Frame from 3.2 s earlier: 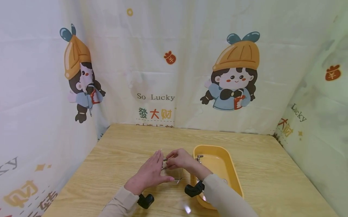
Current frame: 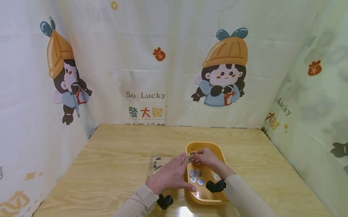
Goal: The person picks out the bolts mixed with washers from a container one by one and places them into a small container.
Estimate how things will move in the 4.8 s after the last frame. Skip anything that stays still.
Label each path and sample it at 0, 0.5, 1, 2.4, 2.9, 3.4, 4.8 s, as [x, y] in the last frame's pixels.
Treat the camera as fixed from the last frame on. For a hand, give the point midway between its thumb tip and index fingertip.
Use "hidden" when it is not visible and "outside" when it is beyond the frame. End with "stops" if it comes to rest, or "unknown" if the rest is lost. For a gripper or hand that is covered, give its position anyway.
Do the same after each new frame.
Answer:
right hand: [193, 159] [195, 160] [190, 160] [188, 161] [189, 160] [190, 158] [191, 150]

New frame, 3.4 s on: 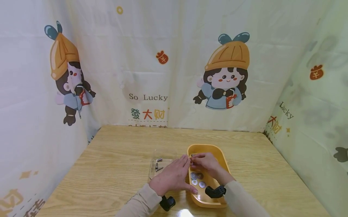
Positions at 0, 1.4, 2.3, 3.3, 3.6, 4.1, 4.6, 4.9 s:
small metal bolt: [192, 162] [192, 156] [182, 156] [170, 162] [167, 163] [164, 166] [163, 166] [157, 167]
left hand: [194, 176] [182, 169] [169, 167] [161, 169] unknown
right hand: [192, 160] [193, 152] [180, 153] [168, 160] [166, 160] [162, 165] stops

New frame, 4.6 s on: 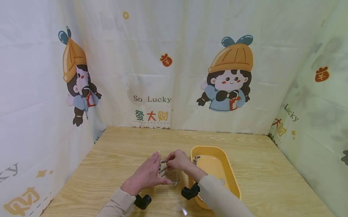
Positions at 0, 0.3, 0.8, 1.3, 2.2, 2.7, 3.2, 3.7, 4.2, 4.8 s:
right hand: [166, 165] [166, 163] [172, 159] [179, 156] [193, 152] [196, 156] [196, 160] [194, 161] [194, 163] [195, 166]

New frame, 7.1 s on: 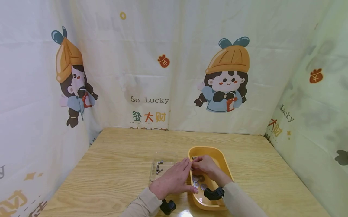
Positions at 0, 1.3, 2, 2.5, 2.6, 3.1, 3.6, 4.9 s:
small metal bolt: hidden [196, 162] [187, 158] [177, 159] [175, 160] [170, 163] [167, 165] hidden
left hand: [195, 177] [189, 173] [175, 169] [169, 168] [167, 168] [164, 171] unknown
right hand: [191, 166] [195, 160] [185, 157] [175, 158] [174, 159] [168, 162] [165, 167] [172, 161]

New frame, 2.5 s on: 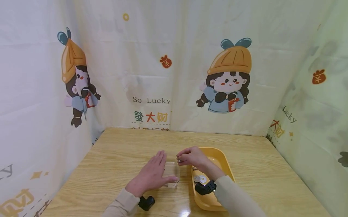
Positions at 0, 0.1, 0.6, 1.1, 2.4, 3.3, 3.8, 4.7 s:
small metal bolt: [178, 159] [177, 160] [171, 163] [169, 165] hidden hidden hidden hidden
right hand: [177, 158] [176, 159] [170, 162] [167, 166] [174, 161] [195, 156] [200, 159] [201, 166]

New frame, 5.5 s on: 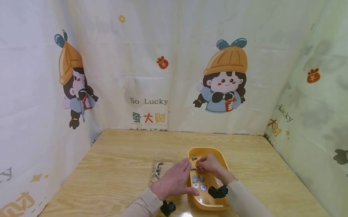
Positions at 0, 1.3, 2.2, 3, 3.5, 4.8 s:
small metal bolt: [193, 169] hidden hidden [194, 164] [193, 159] [171, 163]
right hand: [197, 166] [190, 168] [190, 167] [193, 163] [192, 158] [170, 165]

